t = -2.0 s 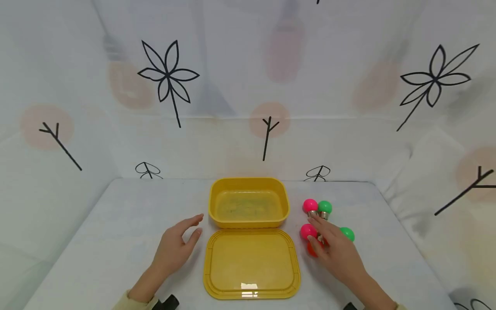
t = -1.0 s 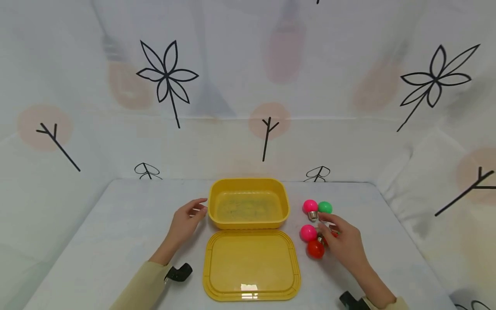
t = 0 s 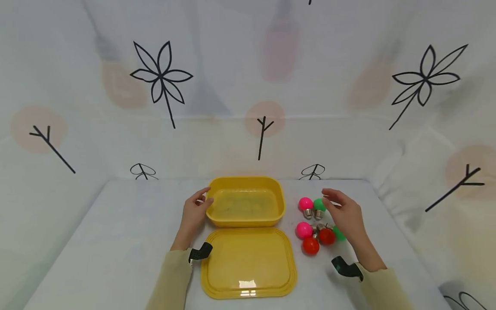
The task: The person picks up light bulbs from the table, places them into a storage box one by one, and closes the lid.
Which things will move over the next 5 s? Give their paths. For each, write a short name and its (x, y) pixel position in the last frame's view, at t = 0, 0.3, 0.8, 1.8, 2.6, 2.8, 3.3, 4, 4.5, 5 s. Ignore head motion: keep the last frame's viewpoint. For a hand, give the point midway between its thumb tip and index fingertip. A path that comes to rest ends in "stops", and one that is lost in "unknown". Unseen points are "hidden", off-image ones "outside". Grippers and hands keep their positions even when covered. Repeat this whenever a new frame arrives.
green light bulb: (319, 207) (319, 207) (319, 207) (319, 206) (321, 191) (317, 188) (296, 181) (268, 182) (257, 181) (252, 182)
right hand: (331, 195) (333, 196) (330, 198) (324, 204) (329, 191) (325, 186) (306, 178) (277, 178) (264, 179) (259, 178)

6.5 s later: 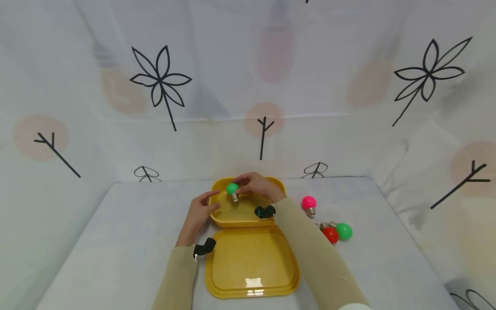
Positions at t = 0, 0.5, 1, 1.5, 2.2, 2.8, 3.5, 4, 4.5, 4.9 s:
green light bulb: (233, 190) (233, 195) (233, 198) (233, 198) (225, 204) stops
right hand: (240, 187) (241, 191) (241, 193) (241, 192) (243, 183) (255, 177) (282, 178) (303, 181) (315, 189) (320, 196)

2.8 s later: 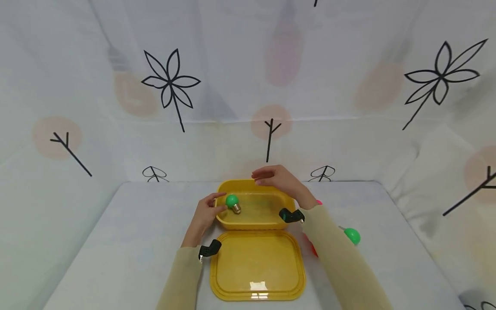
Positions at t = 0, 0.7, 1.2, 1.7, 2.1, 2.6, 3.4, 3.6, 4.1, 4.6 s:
right hand: (261, 179) (288, 181) (310, 184) (322, 192) (327, 200) (325, 206) (324, 208) (325, 208) (327, 208) (324, 204)

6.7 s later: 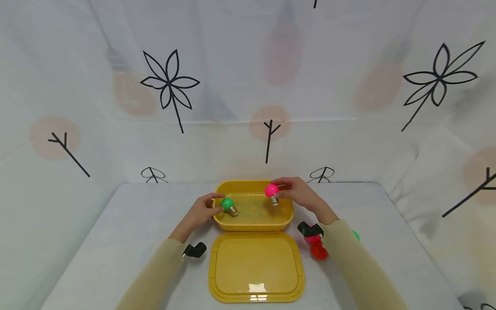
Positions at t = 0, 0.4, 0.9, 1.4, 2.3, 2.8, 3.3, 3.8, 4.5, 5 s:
pink light bulb: (273, 193) (262, 192) (252, 195) (248, 198) (252, 205) (252, 206) (252, 206) (235, 211) stops
right hand: (279, 190) (270, 189) (262, 191) (258, 195) (257, 202) (258, 203) (258, 199) (256, 193) (272, 196) (286, 201)

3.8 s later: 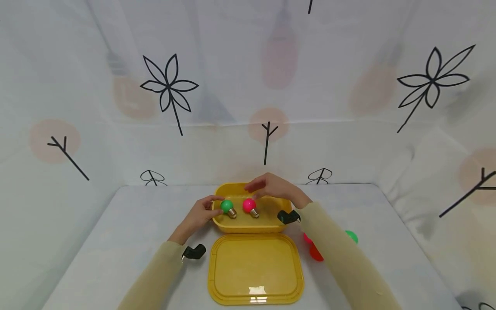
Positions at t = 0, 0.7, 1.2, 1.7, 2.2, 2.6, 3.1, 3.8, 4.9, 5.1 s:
pink light bulb: (307, 239) (307, 239) (307, 239) (307, 239) (307, 239) (307, 239) (309, 236) (310, 236) (307, 227) (307, 225)
right hand: (255, 194) (271, 198) (284, 202) (299, 206) (313, 216) (316, 226) (317, 232) (317, 235) (316, 227) (316, 226)

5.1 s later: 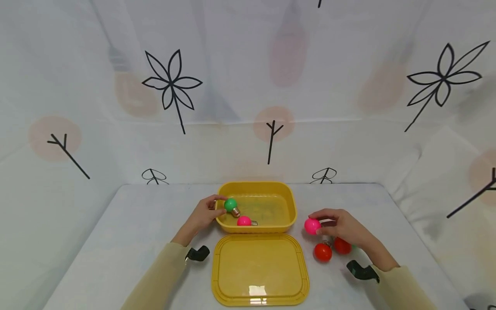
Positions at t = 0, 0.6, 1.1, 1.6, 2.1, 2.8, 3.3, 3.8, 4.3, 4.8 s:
pink light bulb: (313, 226) (313, 220) (309, 215) (302, 210) (295, 208) (287, 206) (281, 200) (274, 198) (267, 198) (261, 197)
right hand: (321, 226) (319, 221) (315, 215) (308, 209) (301, 207) (295, 203) (288, 197) (280, 195) (272, 194) (267, 193)

